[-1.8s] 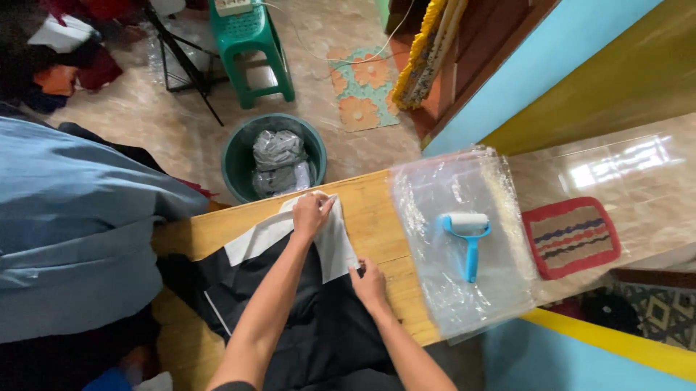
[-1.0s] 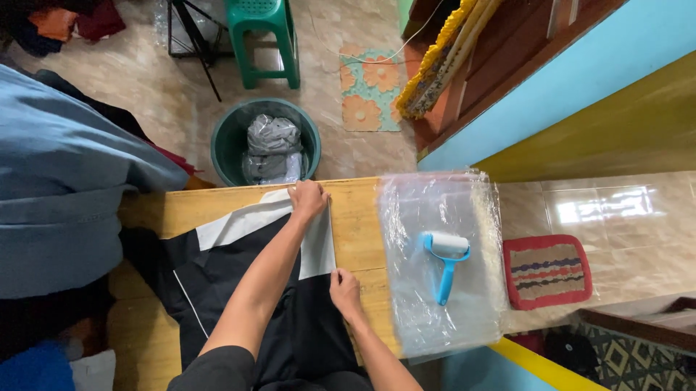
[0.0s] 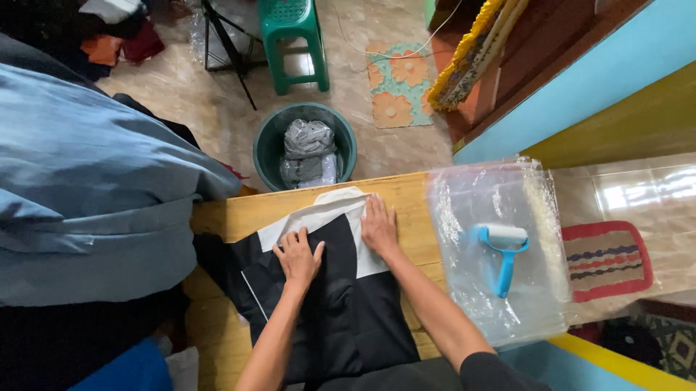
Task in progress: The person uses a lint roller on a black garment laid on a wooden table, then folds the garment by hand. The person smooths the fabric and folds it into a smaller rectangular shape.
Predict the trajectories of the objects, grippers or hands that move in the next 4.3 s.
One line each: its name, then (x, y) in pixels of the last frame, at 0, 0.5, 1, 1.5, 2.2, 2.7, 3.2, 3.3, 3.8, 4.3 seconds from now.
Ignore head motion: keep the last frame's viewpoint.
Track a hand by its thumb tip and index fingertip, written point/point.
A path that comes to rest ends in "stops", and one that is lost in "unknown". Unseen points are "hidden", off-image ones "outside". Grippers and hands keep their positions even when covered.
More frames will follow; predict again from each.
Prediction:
black shirt with white shoulder panel: (324, 288) (325, 289) (326, 289) (326, 277) (322, 278) (318, 291) (317, 300) (317, 299) (318, 312) (320, 307)
left hand: (323, 244)/(306, 231) (313, 241)/(303, 238) (280, 267)/(274, 263) (251, 244)/(240, 235) (308, 269)/(292, 245) (308, 278)/(292, 258) (381, 383)/(356, 374) (369, 386)/(341, 380) outside outside/(352, 390)
right hand: (362, 217)/(368, 198) (370, 201)/(370, 193) (371, 196)/(375, 191) (372, 169)/(376, 168) (401, 311)/(411, 304) (402, 348)/(407, 346) (402, 368)/(406, 357) (404, 376)/(411, 363) (407, 372)/(410, 363) (401, 365)/(403, 361)

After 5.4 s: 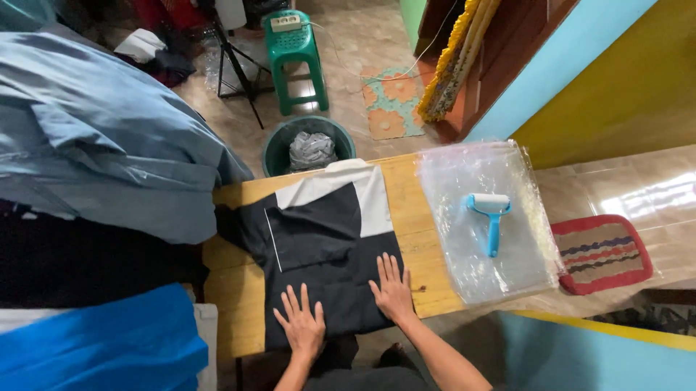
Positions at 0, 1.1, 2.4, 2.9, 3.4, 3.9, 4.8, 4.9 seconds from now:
left hand: (320, 304)/(303, 284) (335, 199)/(327, 191) (297, 244)/(272, 240) (287, 253)/(280, 245) (292, 231)/(286, 221) (362, 234)/(358, 207) (351, 272)/(330, 263) (352, 271)/(334, 267)
right hand: (369, 282)/(378, 256) (380, 184)/(379, 181) (349, 235)/(348, 217) (342, 210)/(354, 191) (338, 190)/(350, 173) (406, 210)/(385, 215) (393, 260)/(398, 265) (399, 259)/(400, 270)

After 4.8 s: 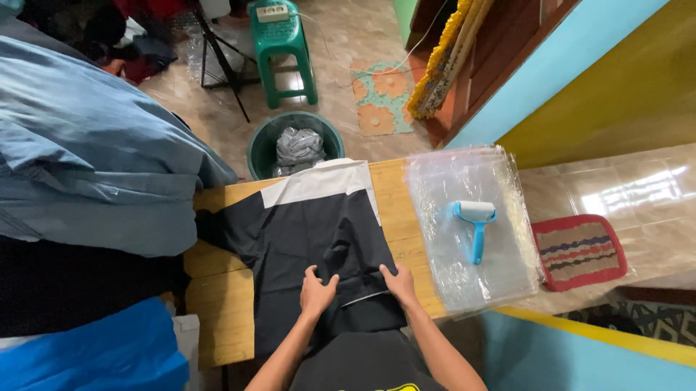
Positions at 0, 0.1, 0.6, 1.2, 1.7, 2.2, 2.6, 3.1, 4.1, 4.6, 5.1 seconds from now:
left hand: (337, 278)/(316, 268) (338, 277)/(320, 272) (332, 272)/(331, 274) (332, 260)/(317, 246) (361, 176)/(358, 168) (366, 166)/(365, 167) (366, 160)/(365, 161) (326, 256)/(315, 246) (328, 262)/(327, 268) (324, 253)/(322, 262) (319, 258)/(323, 267)
right hand: (379, 265)/(385, 270) (385, 264)/(387, 275) (392, 269)/(389, 281) (386, 281)/(389, 279) (388, 282)/(392, 293) (385, 282)/(395, 292) (386, 284)/(400, 299) (385, 282)/(392, 288) (384, 289)/(400, 289) (357, 233)/(345, 217) (345, 206)/(343, 201)

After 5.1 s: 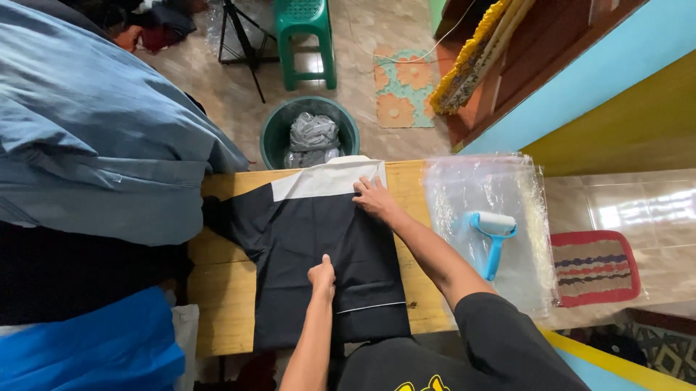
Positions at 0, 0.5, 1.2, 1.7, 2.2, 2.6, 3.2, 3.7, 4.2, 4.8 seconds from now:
blue lint roller: (495, 239) (495, 239) (495, 239) (495, 239) (495, 239) (495, 239) (493, 231) (422, 234) (304, 289) (354, 197)
left hand: (325, 258)/(328, 267) (337, 250)/(332, 247) (343, 243)/(338, 231) (396, 197)/(388, 172) (405, 176)/(395, 152) (403, 174)/(388, 152) (326, 310)/(314, 292) (333, 316)/(330, 298) (318, 298)/(323, 303) (359, 203)/(361, 210)
right hand: (356, 206)/(355, 201) (373, 183)/(367, 176) (375, 190)/(375, 174) (372, 287)/(385, 261) (374, 282)/(387, 258) (377, 276)/(390, 252) (489, 247)/(503, 253) (413, 267)/(418, 276) (362, 310)/(364, 294) (370, 293)/(380, 266)

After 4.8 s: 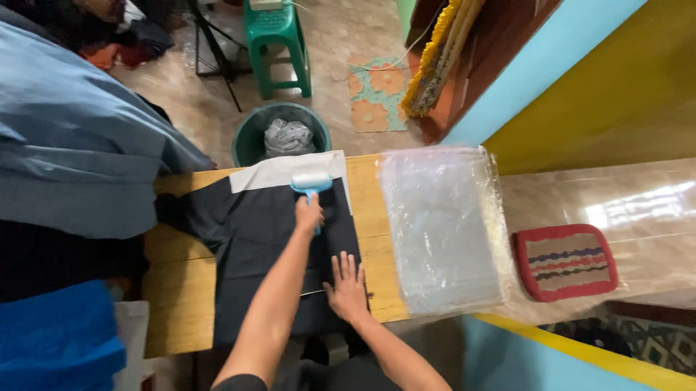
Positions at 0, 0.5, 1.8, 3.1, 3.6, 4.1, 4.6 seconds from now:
blue lint roller: (312, 193) (326, 217) (259, 291) (394, 233) (436, 229) (441, 210) (444, 213)
left hand: (314, 197)/(317, 204) (331, 217)/(330, 222) (266, 319)/(269, 309) (401, 253)/(394, 255) (446, 249)/(441, 251) (458, 222)/(448, 226) (407, 247)/(399, 240)
right hand: (323, 285)/(333, 257) (333, 293)/(343, 261) (308, 313)/(308, 300) (514, 211)/(507, 218) (500, 191)/(481, 216) (494, 199)/(489, 203) (486, 199)/(495, 198)

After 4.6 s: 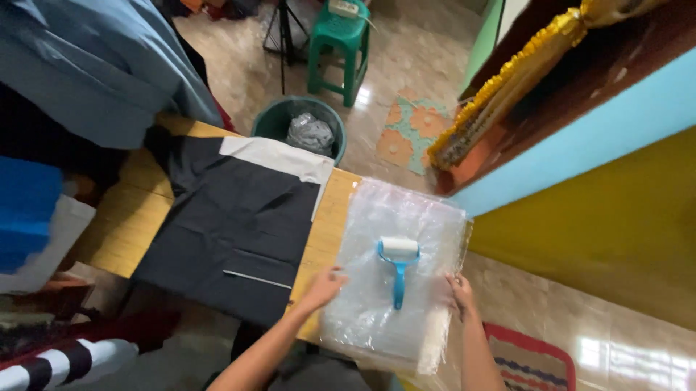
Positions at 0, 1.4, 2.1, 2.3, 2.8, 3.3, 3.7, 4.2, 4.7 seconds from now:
black shirt with white shoulder panel: (239, 223) (239, 223) (254, 242) (257, 246) (254, 239) (248, 231) (255, 231) stops
stack of clear plastic bags: (397, 274) (369, 267) stops
left hand: (344, 279)/(341, 269) (154, 181)/(148, 159) (157, 169)/(143, 161) (159, 169)/(147, 166) (138, 160)/(152, 161) (186, 146)/(189, 148) (189, 139)/(190, 152) (197, 130)/(199, 139) (196, 120)/(200, 127)
right hand: (445, 271)/(458, 274) (250, 226)/(272, 211) (243, 173)/(264, 160) (252, 171)/(276, 159) (261, 167)/(284, 153) (185, 235)/(190, 248) (159, 237)/(179, 237) (167, 248)/(179, 245) (184, 322)/(193, 308)

